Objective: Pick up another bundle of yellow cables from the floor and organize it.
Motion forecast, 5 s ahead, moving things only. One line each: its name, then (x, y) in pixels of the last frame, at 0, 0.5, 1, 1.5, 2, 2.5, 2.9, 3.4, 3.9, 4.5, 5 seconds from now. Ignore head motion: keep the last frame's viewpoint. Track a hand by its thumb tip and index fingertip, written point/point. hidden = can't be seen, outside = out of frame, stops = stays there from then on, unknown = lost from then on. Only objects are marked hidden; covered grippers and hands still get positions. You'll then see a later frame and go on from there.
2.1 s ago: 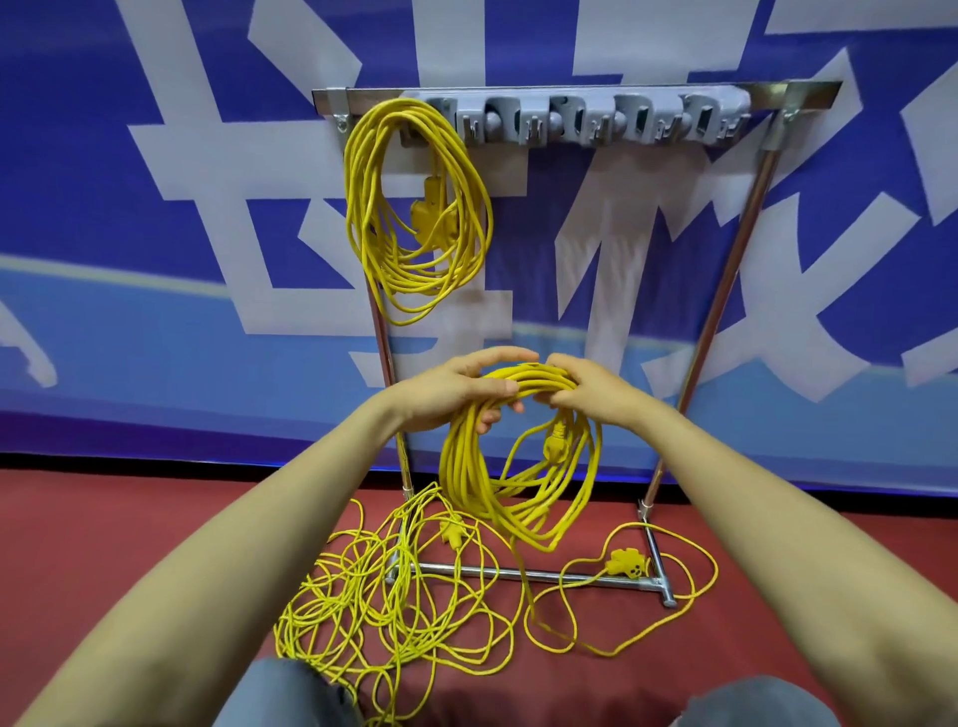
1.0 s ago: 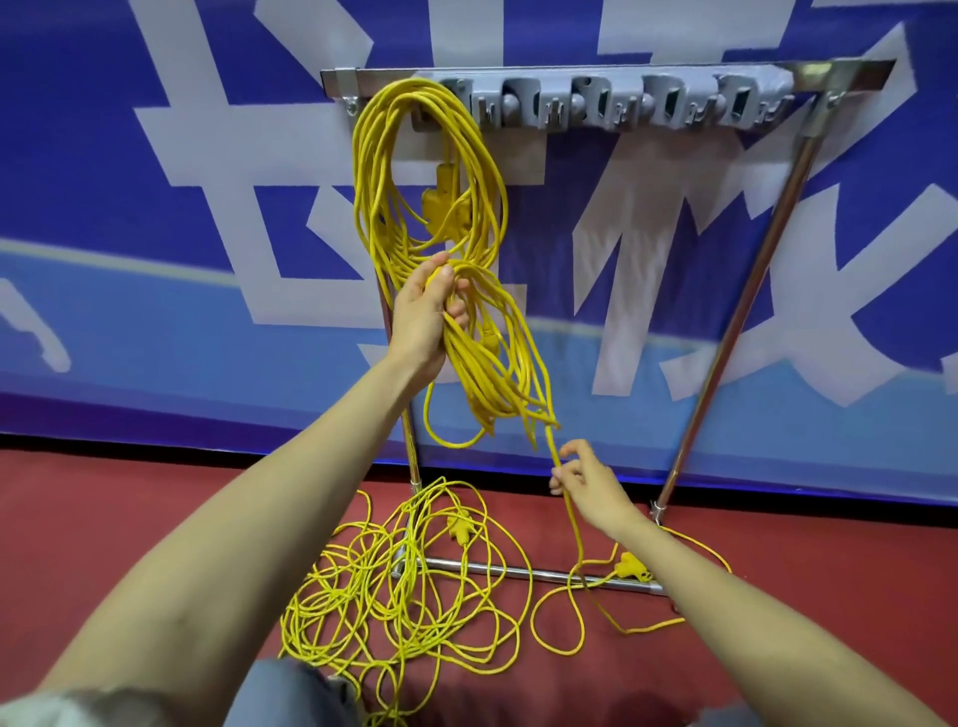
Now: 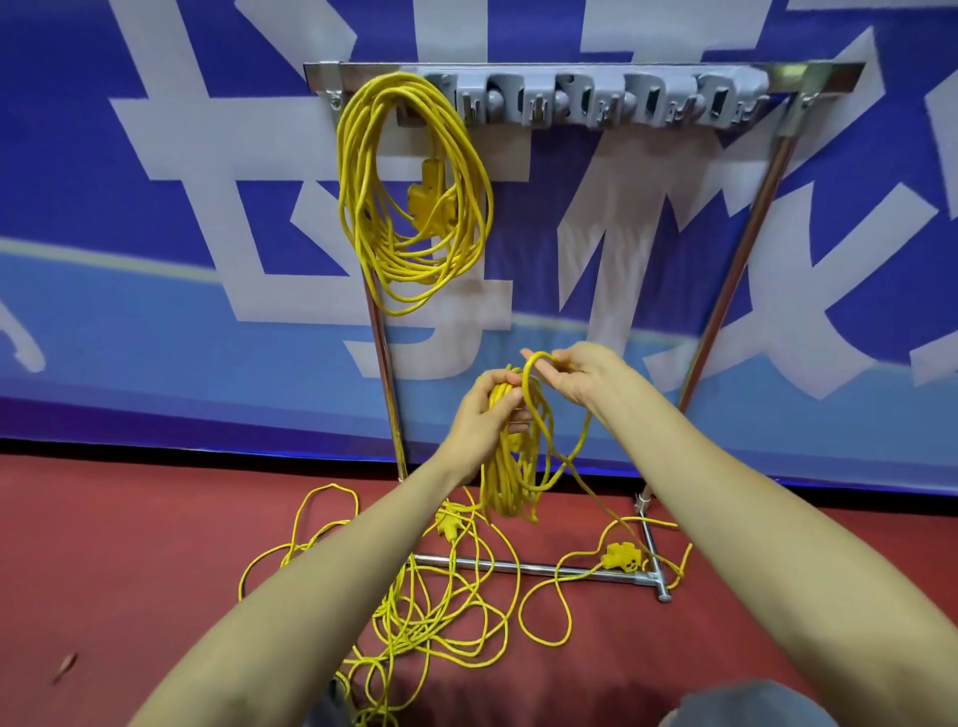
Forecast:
yellow extension cord: (513, 450) (534, 448) (486, 428) (475, 459) (567, 499) (564, 482) (511, 475) (491, 457) (492, 452) (487, 354) (470, 377)
left hand: (518, 393)/(521, 386) (533, 392)/(534, 379) (479, 364)/(479, 351) (489, 395)/(485, 372) (579, 432)/(578, 415) (570, 411)/(569, 398) (519, 408)/(519, 395) (499, 376)/(494, 369) (493, 374)/(493, 359) (464, 250)/(479, 236) (452, 286)/(471, 276)
right hand: (552, 362)/(538, 354) (569, 354)/(568, 359) (520, 448)/(522, 434) (601, 430)/(605, 440) (649, 461)/(653, 470) (586, 427)/(594, 424) (561, 405)/(549, 377) (498, 441)/(503, 405) (493, 441)/(518, 392) (525, 474)/(524, 462) (573, 481)/(580, 481)

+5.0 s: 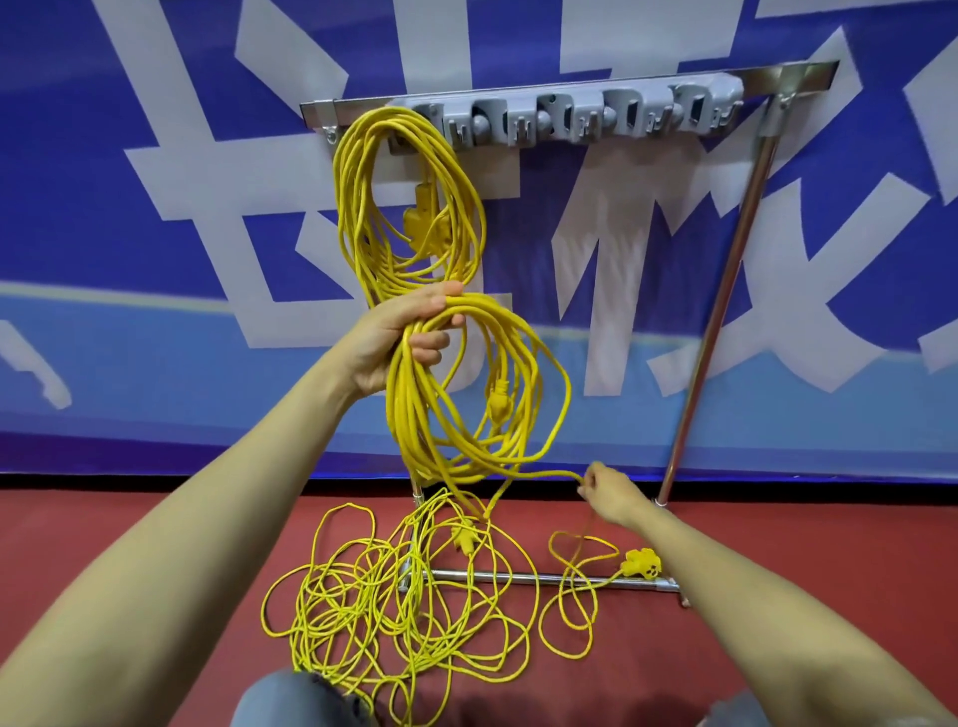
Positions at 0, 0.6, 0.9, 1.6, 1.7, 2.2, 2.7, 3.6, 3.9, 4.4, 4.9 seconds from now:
yellow extension cord: (472, 390) (471, 431) (489, 454) (482, 451) (474, 453) (418, 441) (485, 470) (490, 471) (478, 431) (449, 401) (447, 392)
left hand: (447, 303)/(464, 292) (476, 377)/(474, 353) (491, 398)/(493, 378) (473, 378)/(466, 360) (463, 384)/(457, 365) (430, 385)/(431, 368) (488, 415)/(485, 397) (491, 405)/(480, 386) (465, 363)/(457, 345) (422, 325)/(419, 310) (427, 316)/(424, 297)
right hand: (581, 487)/(588, 487) (545, 381)/(543, 380) (546, 367)/(536, 369) (505, 430)/(502, 437) (539, 412)/(534, 421) (616, 402)/(609, 409) (523, 398)/(520, 399) (496, 387)/(498, 398) (503, 499)/(508, 488) (607, 471)/(612, 472) (583, 476)/(594, 500)

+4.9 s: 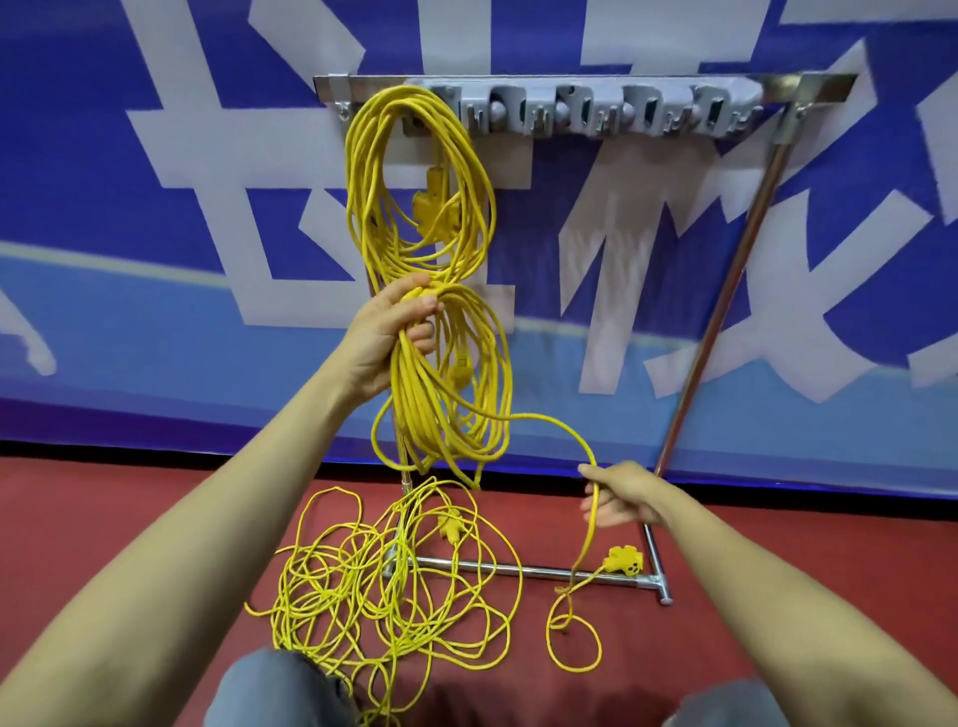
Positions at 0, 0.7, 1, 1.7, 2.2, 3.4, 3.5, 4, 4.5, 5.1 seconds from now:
yellow extension cord: (449, 379) (476, 458) (479, 444) (480, 451) (473, 462) (471, 380) (471, 382) (462, 399) (479, 445) (482, 475)
left hand: (435, 301)/(433, 282) (485, 401)/(479, 383) (480, 376)/(467, 358) (484, 385)/(478, 369) (489, 397)/(483, 377) (464, 300)/(464, 288) (452, 296)/(452, 285) (481, 341)/(482, 333) (498, 402)/(511, 402) (499, 419)/(497, 439)
right hand: (578, 470)/(587, 494) (547, 388)/(533, 390) (503, 421)/(487, 419) (483, 386)/(482, 389) (501, 409)/(478, 410) (583, 473)/(586, 472) (591, 478)/(594, 475) (600, 432)/(609, 445) (538, 381)/(548, 362) (551, 350)/(542, 346)

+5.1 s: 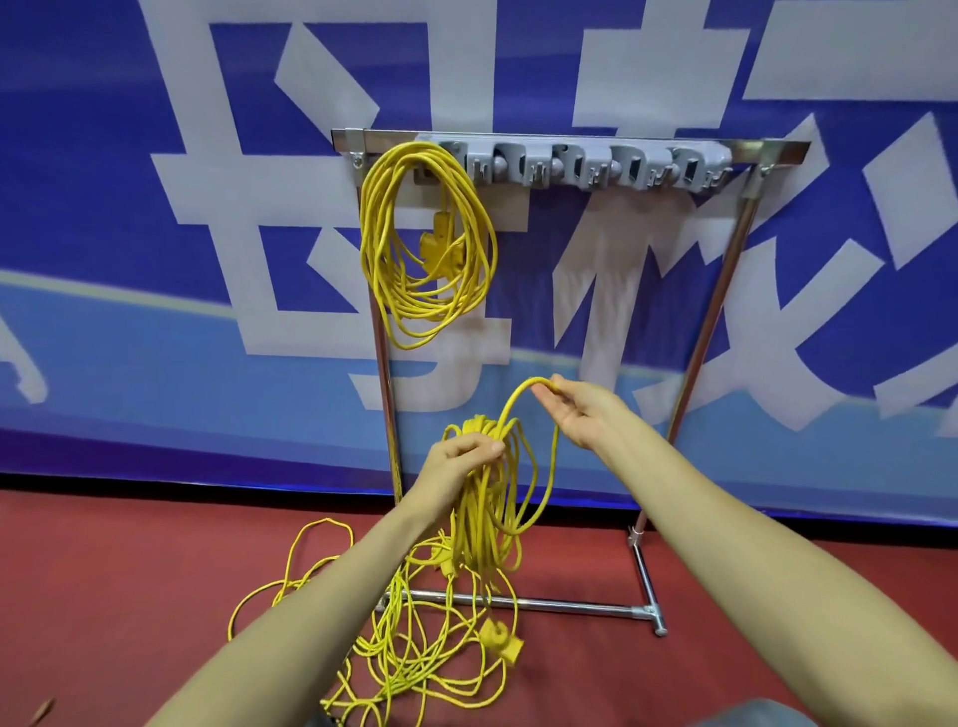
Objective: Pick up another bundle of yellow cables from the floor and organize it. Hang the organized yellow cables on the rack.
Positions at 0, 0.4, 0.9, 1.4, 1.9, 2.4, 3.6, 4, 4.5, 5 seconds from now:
yellow extension cord: (488, 498) (493, 461) (482, 463) (477, 451) (500, 373) (502, 397) (517, 446) (543, 412) (543, 391) (516, 408)
left hand: (505, 443)/(503, 462) (516, 401)/(518, 412) (492, 384)/(467, 360) (491, 388)/(460, 352) (508, 309)/(478, 288) (531, 337)/(516, 297) (507, 411)/(495, 372) (528, 444)/(484, 376) (495, 376)/(495, 366) (529, 370)/(521, 353)
right hand: (551, 379)/(543, 375) (509, 455)/(507, 445) (492, 439)/(484, 440) (495, 446)/(494, 448) (517, 464)/(527, 464) (539, 487)/(558, 474) (515, 401)/(511, 352) (543, 363)/(534, 319) (601, 361)/(598, 330) (581, 415)/(624, 328)

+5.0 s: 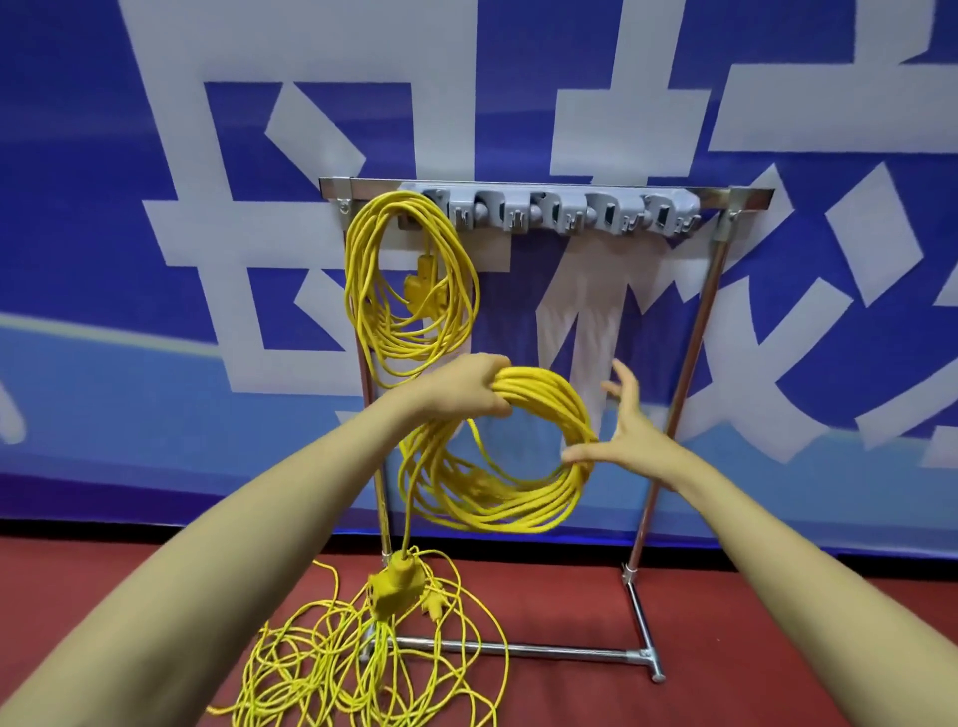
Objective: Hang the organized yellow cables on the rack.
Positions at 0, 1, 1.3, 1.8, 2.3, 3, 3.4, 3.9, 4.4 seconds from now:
yellow extension cord: (497, 450) (535, 442) (529, 435) (512, 428) (512, 351) (509, 286) (493, 267) (490, 270) (486, 262)
left hand: (509, 412)/(501, 395) (497, 427)/(479, 386) (499, 393)/(475, 352) (506, 365)/(499, 322) (514, 283)/(495, 235) (470, 207)/(453, 176) (461, 198)/(451, 161) (456, 196)/(447, 166) (457, 190)/(448, 163)
right hand: (561, 457)/(602, 368) (553, 394)/(544, 351) (560, 386)/(560, 351) (540, 393)/(546, 361) (540, 277)/(531, 258) (508, 213)/(525, 192) (513, 193)/(515, 178) (519, 190)/(515, 172) (528, 221)/(523, 177)

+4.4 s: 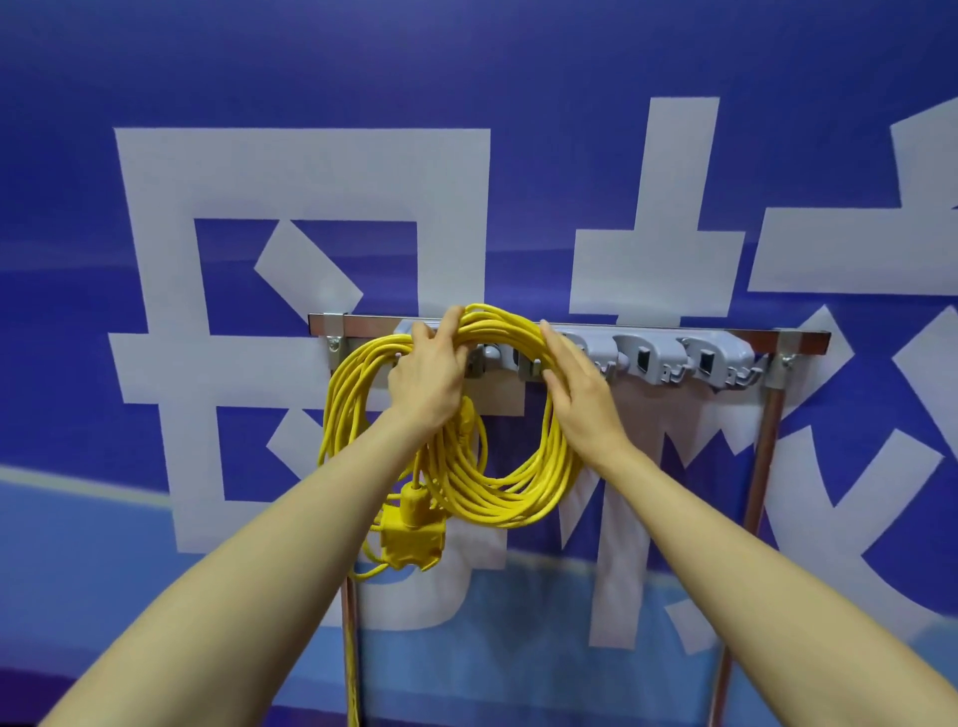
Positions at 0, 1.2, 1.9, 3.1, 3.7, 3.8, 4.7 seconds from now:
left hand: (465, 334)/(455, 304) (472, 341)/(458, 309) (459, 345)/(463, 317) (493, 386)/(530, 332) (508, 415)/(523, 346) (495, 415)/(524, 350) (448, 579)/(463, 533)
right hand: (550, 370)/(544, 321) (555, 385)/(537, 359) (556, 415)/(542, 392) (551, 354)/(542, 347) (551, 370)/(540, 361) (555, 373)/(540, 358) (529, 553)/(512, 491)

